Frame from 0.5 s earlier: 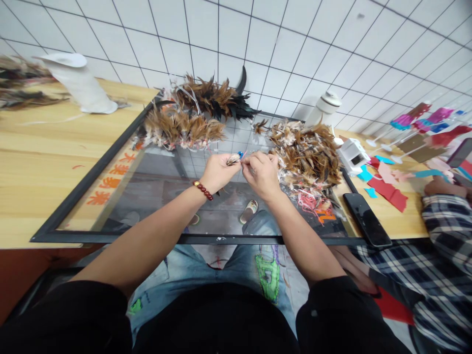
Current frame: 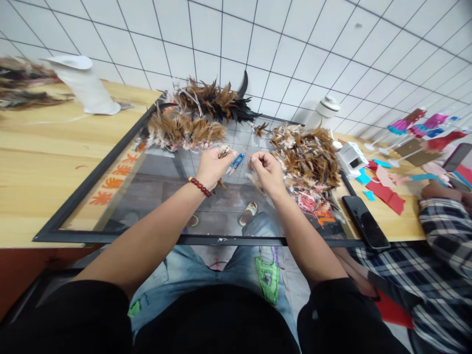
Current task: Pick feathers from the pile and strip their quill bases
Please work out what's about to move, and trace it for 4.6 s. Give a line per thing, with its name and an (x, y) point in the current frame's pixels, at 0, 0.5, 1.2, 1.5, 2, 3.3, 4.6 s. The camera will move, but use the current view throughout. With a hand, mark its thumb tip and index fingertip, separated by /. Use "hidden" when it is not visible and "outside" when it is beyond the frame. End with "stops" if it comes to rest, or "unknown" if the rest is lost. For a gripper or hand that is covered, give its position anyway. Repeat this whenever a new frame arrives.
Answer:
small bundle of brown feathers: (222, 165) (231, 174) (231, 175) (231, 175) (230, 177) (231, 193) (230, 181)
thin red string: hidden hidden hidden (320, 201) (328, 186) (248, 173) (248, 169)
left hand: (239, 154)/(233, 156) (245, 158)/(239, 163) (245, 160)/(238, 165) (245, 162)/(238, 165) (241, 162)/(239, 166) (257, 179)/(251, 183) (246, 165)/(241, 172)
right hand: (253, 156)/(252, 161) (223, 277)/(218, 271) (316, 206)/(311, 207) (322, 202)/(319, 199) (334, 184)/(328, 187) (248, 168)/(251, 173) (254, 165)/(253, 169)

